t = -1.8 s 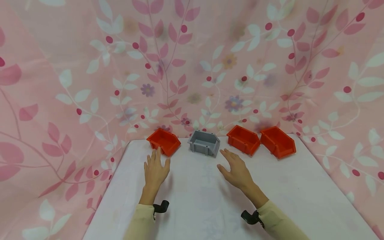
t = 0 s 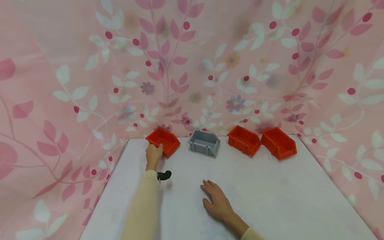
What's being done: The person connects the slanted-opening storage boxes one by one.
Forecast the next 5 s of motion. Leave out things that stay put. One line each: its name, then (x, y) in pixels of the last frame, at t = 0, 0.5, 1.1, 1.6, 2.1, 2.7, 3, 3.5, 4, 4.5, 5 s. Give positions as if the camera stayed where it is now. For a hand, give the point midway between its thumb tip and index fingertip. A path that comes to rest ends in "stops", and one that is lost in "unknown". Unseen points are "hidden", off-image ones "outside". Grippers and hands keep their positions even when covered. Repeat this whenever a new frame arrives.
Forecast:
red storage box: (163, 141) (165, 144) (165, 148) (166, 149) (166, 147) (169, 151) (171, 156) (177, 172) (182, 183) (188, 192) (189, 196)
left hand: (158, 147) (157, 150) (157, 153) (156, 153) (155, 150) (157, 153) (159, 159) (164, 173) (169, 186) (176, 194) (176, 197)

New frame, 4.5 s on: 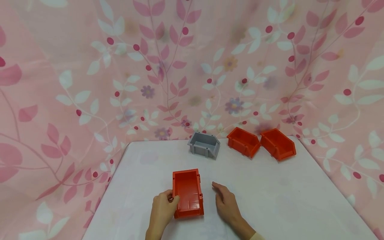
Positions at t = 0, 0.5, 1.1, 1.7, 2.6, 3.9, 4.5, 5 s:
left hand: (176, 196) (177, 199) (176, 191) (179, 189) (182, 190) stops
right hand: (213, 189) (213, 190) (213, 190) (212, 190) (212, 191) (215, 160) (215, 142) (211, 140)

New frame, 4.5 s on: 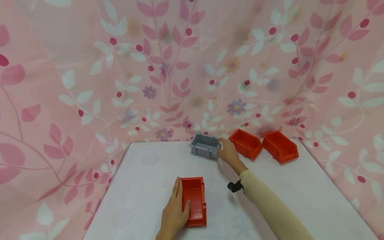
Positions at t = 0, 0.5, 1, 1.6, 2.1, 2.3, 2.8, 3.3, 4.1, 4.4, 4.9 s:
gray storage box: (205, 147) (205, 146) (205, 151) (205, 153) (210, 150) (212, 150) (217, 155) (226, 165) (230, 184) (229, 189) (228, 191)
right hand: (217, 144) (213, 141) (212, 144) (214, 149) (219, 146) (220, 146) (227, 151) (236, 164) (242, 185) (241, 191) (240, 194)

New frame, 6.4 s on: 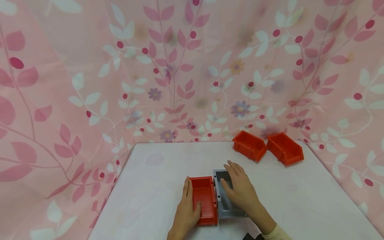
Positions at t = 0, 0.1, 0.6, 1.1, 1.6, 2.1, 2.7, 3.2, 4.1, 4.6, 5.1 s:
right hand: (222, 174) (215, 173) (204, 175) (202, 176) (202, 179) (201, 180) (201, 180) (201, 180) (206, 173) (232, 151) (247, 139)

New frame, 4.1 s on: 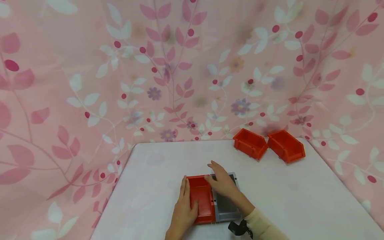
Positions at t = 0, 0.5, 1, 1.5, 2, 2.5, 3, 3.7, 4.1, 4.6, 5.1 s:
red storage box: (250, 144) (250, 144) (250, 144) (249, 143) (248, 149) (246, 148) (245, 149) (248, 156) (250, 160) (251, 164) (254, 172)
right hand: (206, 172) (232, 149) (248, 137) (253, 140) (255, 147) (254, 148) (254, 148) (258, 154) (260, 158) (261, 162) (265, 168)

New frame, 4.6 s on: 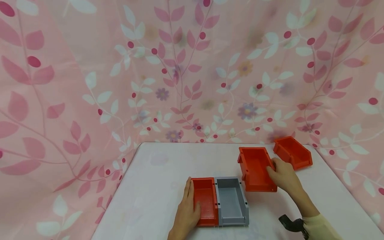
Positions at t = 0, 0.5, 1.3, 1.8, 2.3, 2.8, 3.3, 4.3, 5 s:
red storage box: (257, 169) (261, 177) (262, 187) (263, 191) (263, 195) stops
right hand: (267, 167) (271, 174) (274, 185) (274, 189) (273, 193) (272, 195) (273, 194) (270, 187) (236, 173)

